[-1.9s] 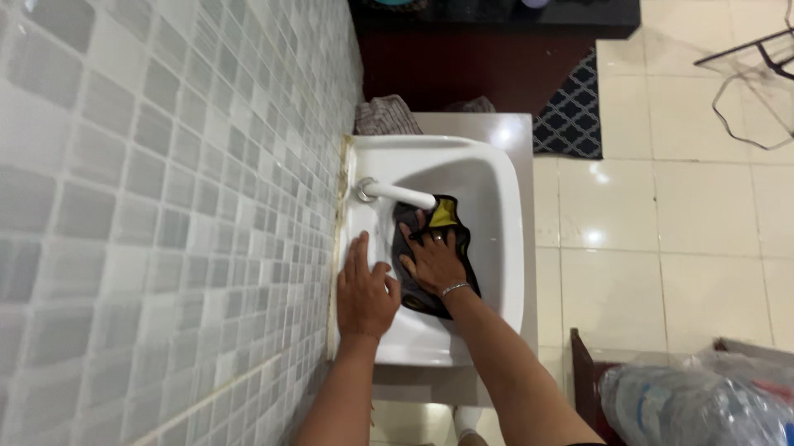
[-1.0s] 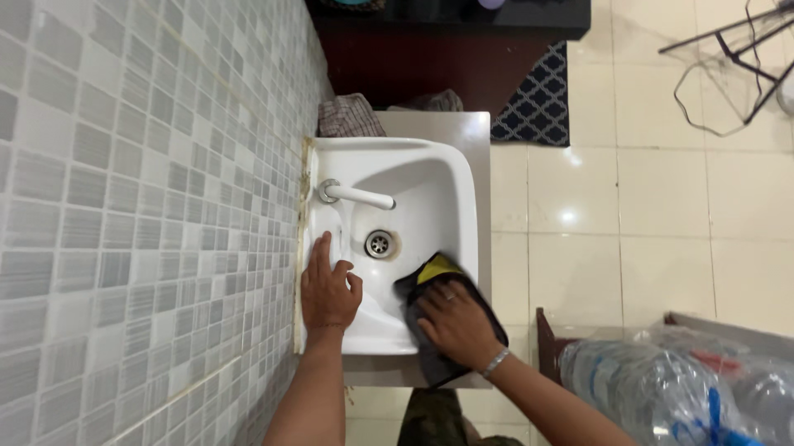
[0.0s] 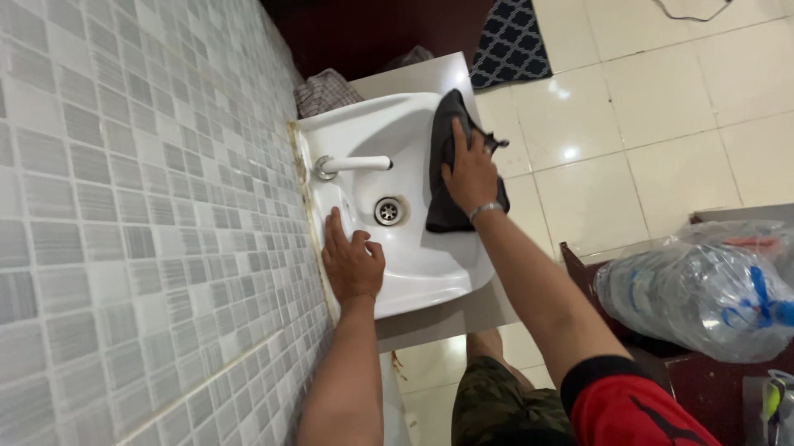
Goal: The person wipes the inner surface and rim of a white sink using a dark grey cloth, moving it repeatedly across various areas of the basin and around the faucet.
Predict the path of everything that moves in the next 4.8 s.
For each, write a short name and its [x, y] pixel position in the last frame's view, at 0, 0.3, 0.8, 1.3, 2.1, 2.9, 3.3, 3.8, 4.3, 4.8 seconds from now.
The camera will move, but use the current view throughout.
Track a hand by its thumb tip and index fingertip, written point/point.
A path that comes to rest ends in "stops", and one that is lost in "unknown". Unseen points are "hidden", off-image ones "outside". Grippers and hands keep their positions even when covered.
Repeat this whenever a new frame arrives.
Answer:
dark grey cloth with yellow underside: [462, 164] [474, 228] [471, 240] [463, 180] [468, 192] [473, 215] [460, 152] [456, 148] [479, 228] [475, 234]
right hand: [445, 169]/[458, 118] [461, 231]/[478, 186] [460, 236]/[481, 195] [447, 177]/[464, 131] [454, 194]/[469, 150] [461, 207]/[478, 162] [447, 144]/[457, 99] [442, 148]/[445, 102] [468, 230]/[477, 188] [465, 226]/[484, 181]

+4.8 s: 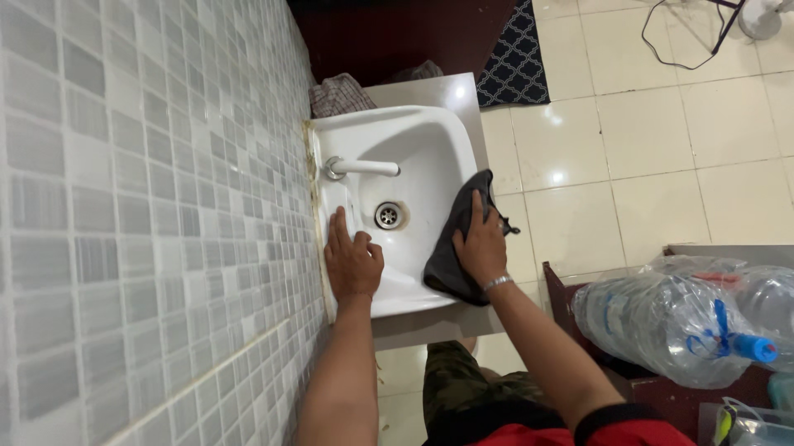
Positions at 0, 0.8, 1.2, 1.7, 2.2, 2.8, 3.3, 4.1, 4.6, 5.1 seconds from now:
dark grey cloth with yellow underside: [466, 242] [455, 152] [456, 158] [469, 237] [468, 227] [458, 158] [467, 180] [468, 247] [461, 168] [456, 139]
right hand: [458, 233]/[480, 192] [439, 149]/[448, 107] [443, 160]/[453, 115] [459, 238]/[477, 197] [456, 224]/[477, 179] [444, 156]/[460, 109] [455, 179]/[466, 141] [463, 249]/[459, 213] [449, 169]/[445, 127] [444, 137]/[448, 98]

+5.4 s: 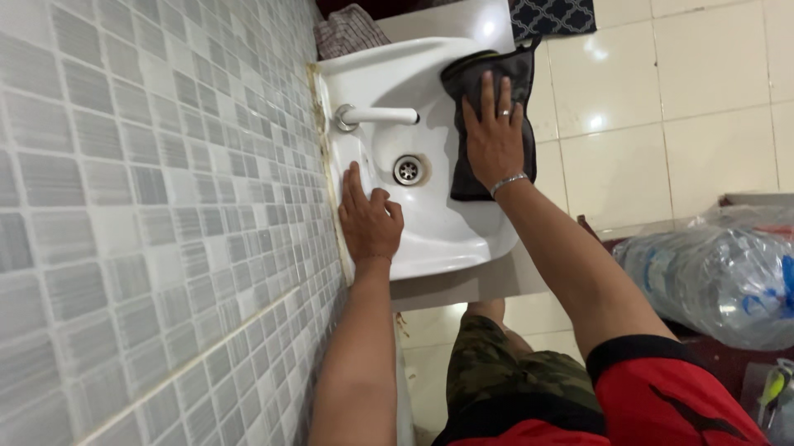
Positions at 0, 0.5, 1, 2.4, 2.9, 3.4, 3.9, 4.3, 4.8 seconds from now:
dark grey cloth with yellow underside: [490, 124] [451, 177] [424, 155] [482, 209] [486, 112] [484, 89] [499, 171] [496, 204] [492, 118]
right hand: [473, 128]/[467, 97] [437, 201]/[422, 176] [396, 165]/[400, 139] [477, 218]/[488, 173] [480, 120]/[505, 65] [477, 99]/[504, 51] [488, 180]/[524, 139] [488, 208]/[526, 169] [483, 123]/[518, 77]

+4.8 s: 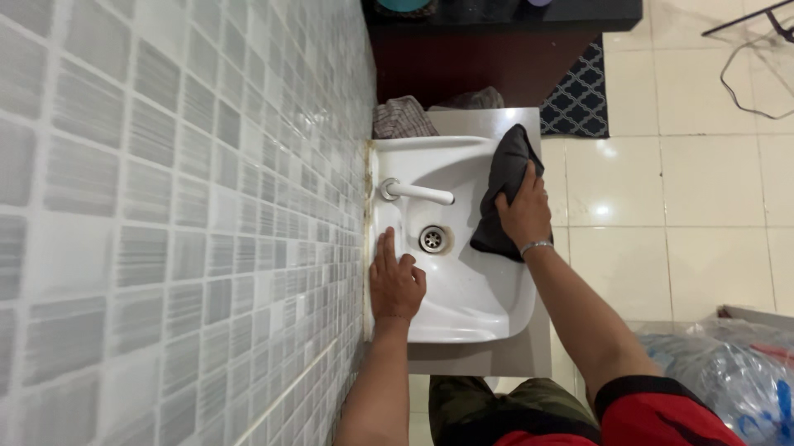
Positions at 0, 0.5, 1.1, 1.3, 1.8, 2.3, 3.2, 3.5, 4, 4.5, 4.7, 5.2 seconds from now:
dark grey cloth with yellow underside: [509, 195] [500, 169] [508, 254] [507, 280] [509, 211] [503, 170] [509, 255] [506, 197] [491, 165] [508, 228] [508, 274] [506, 172]
left hand: [411, 267]/[408, 267] [412, 265]/[408, 263] [410, 267]/[407, 264] [410, 267]/[407, 264] [409, 266]/[407, 264] [409, 266]/[406, 264] [410, 263]/[407, 261] [409, 264]/[408, 263] [407, 266]/[406, 263] [408, 268]/[406, 267] [415, 265]/[411, 264] [463, 277]/[457, 270]
right hand: [501, 198]/[533, 162] [493, 174]/[512, 133] [500, 264]/[530, 230] [501, 286]/[533, 255] [500, 214]/[531, 179] [495, 171]/[515, 136] [501, 261]/[527, 224] [497, 202]/[522, 163] [493, 169]/[499, 128] [511, 251]/[505, 238] [514, 285]/[505, 273] [507, 189]/[489, 153]

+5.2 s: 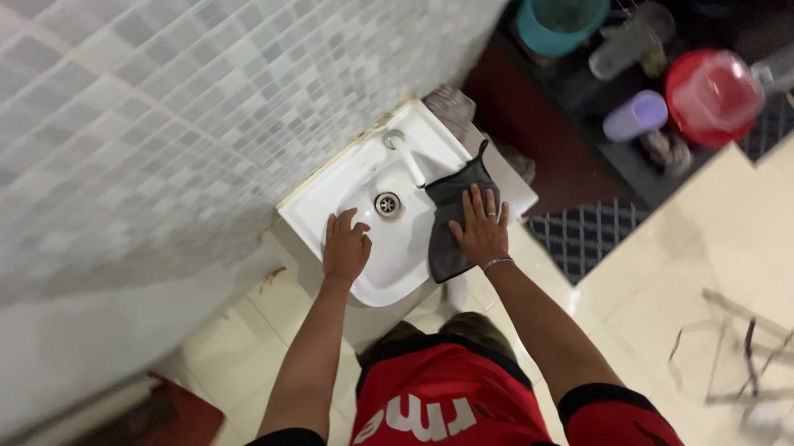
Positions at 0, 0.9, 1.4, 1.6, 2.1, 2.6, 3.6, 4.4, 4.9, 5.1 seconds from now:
dark grey cloth with yellow underside: [462, 214] [439, 154] [458, 223] [427, 260] [360, 280] [320, 212] [330, 225] [340, 275] [335, 195] [352, 170]
left hand: [363, 238]/[366, 231] [423, 299]/[403, 278] [413, 315]/[404, 293] [395, 340]/[393, 324] [300, 387]/[294, 375] [291, 360]/[287, 351] [243, 314]/[249, 303] [264, 284]/[274, 277] [274, 251]/[282, 249] [273, 253]/[281, 249]
right hand: [451, 225]/[466, 192] [451, 170]/[435, 141] [467, 239]/[461, 220] [437, 270]/[428, 251] [352, 292]/[341, 261] [304, 187]/[336, 161] [314, 219]/[333, 198] [313, 277]/[340, 255] [330, 166]/[362, 155] [359, 147]/[389, 140]

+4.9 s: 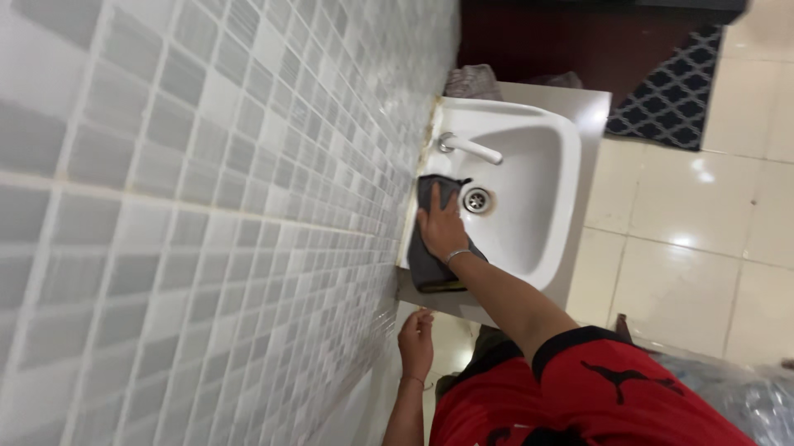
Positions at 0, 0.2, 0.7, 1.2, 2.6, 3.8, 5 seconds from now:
dark grey cloth with yellow underside: [440, 234] [438, 204] [444, 237] [481, 288] [562, 166] [509, 262] [517, 261]
left hand: [426, 318]/[430, 312] [425, 320]/[428, 312] [433, 318]/[443, 315] [442, 330]/[451, 332] [501, 276]/[494, 251] [489, 309]/[486, 292] [498, 277]/[492, 269]
right hand: [420, 214]/[438, 185] [429, 180]/[449, 156] [422, 225]/[442, 195] [472, 299]/[491, 273] [560, 153]/[587, 121] [493, 267]/[499, 257] [502, 268]/[515, 268]

